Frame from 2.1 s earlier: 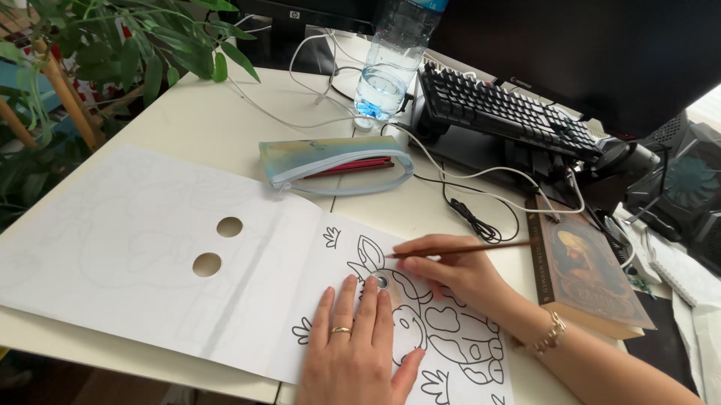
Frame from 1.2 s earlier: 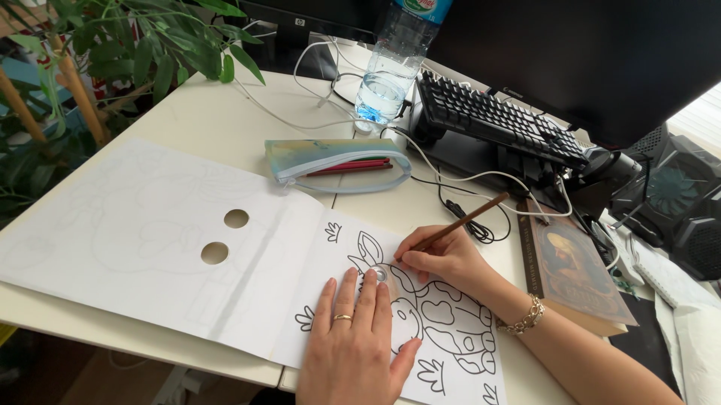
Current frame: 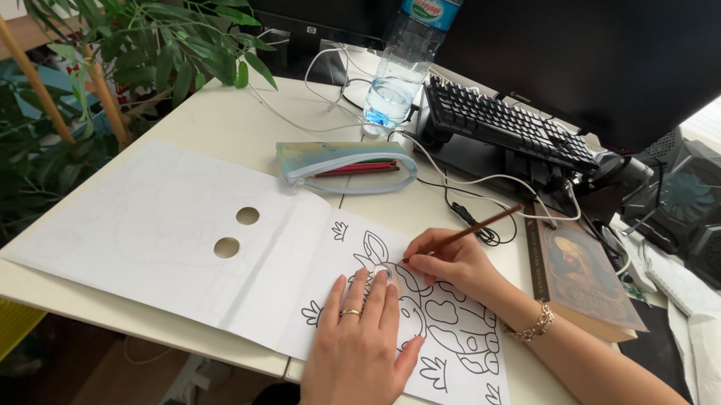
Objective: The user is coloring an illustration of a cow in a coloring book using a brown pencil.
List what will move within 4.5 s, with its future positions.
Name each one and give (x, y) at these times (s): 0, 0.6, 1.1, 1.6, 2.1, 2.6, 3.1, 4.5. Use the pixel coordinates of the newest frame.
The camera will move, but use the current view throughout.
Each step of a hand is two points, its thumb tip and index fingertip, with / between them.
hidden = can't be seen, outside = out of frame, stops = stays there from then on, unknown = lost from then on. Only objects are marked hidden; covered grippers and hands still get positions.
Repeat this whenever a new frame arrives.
brown pencil: (462, 234) (462, 235) (462, 235) (475, 261) (477, 259) (481, 263) stops
left hand: (419, 342)/(386, 283) (419, 341)/(385, 281) (420, 341)/(385, 283) (419, 344)/(385, 284) (423, 343)/(392, 286) (422, 346)/(395, 288) stops
right hand: (415, 260)/(410, 257) (415, 262)/(410, 260) (417, 270)/(415, 270) (427, 272)/(416, 267) (436, 270)/(425, 266) (439, 281)/(432, 281) stops

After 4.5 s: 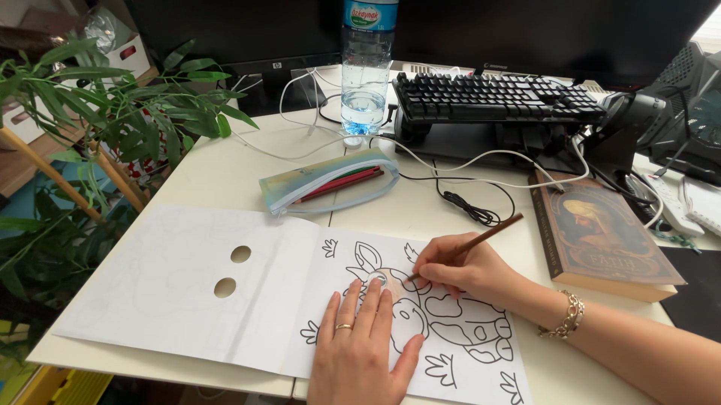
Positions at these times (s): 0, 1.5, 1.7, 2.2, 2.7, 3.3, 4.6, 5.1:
right hand: (425, 271)/(420, 276) (423, 269)/(418, 272) (422, 268)/(417, 272) (424, 270)/(419, 273) (426, 275)/(421, 279) (426, 283)/(422, 286) stops

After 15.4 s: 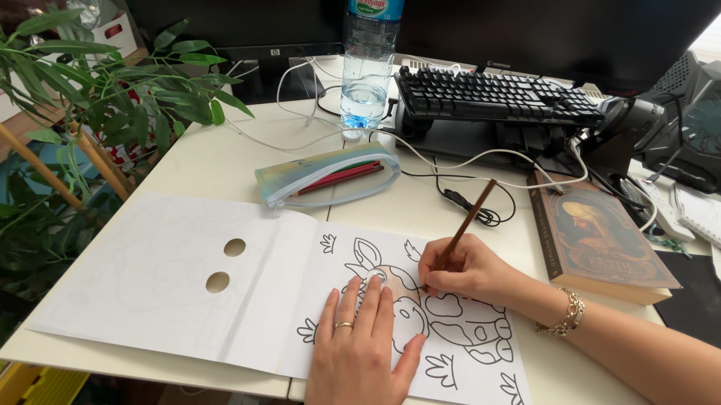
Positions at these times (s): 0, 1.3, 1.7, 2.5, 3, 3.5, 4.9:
brown pencil: (458, 236) (458, 241) (460, 236) (460, 236) (476, 218) (478, 220) (482, 236)
open coloring book: (278, 292) (278, 292) (278, 292) (278, 292) (278, 292) (286, 297) (293, 285)
left hand: (418, 340)/(382, 289) (417, 339)/(381, 287) (417, 338)/(381, 287) (417, 338)/(381, 288) (442, 365)/(377, 285) (444, 372)/(374, 272) (425, 376)/(365, 264)
right hand: (429, 279)/(426, 281) (420, 284)/(414, 283) (424, 278)/(420, 279) (422, 273)/(419, 276) (442, 245)/(434, 247) (444, 248)/(438, 251) (446, 261)/(435, 265)

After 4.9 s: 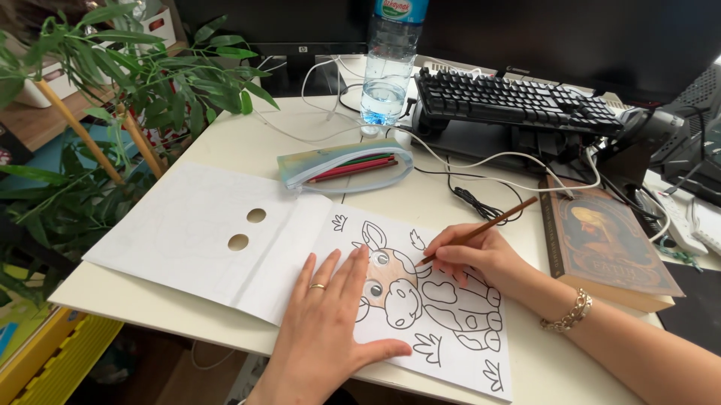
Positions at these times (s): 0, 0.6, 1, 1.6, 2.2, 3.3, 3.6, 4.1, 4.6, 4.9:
brown pencil: (478, 231) (476, 232) (472, 242) (490, 268) (483, 261) (483, 265) stops
left hand: (408, 357)/(360, 247) (428, 363)/(393, 272) (423, 332)/(396, 273) (420, 329)/(393, 276) stops
right hand: (441, 253)/(430, 256) (441, 273)/(437, 272) (436, 270)/(427, 267) (443, 280)/(436, 276) (440, 279)/(432, 281) (440, 283)/(434, 287) (441, 288)/(434, 291) stops

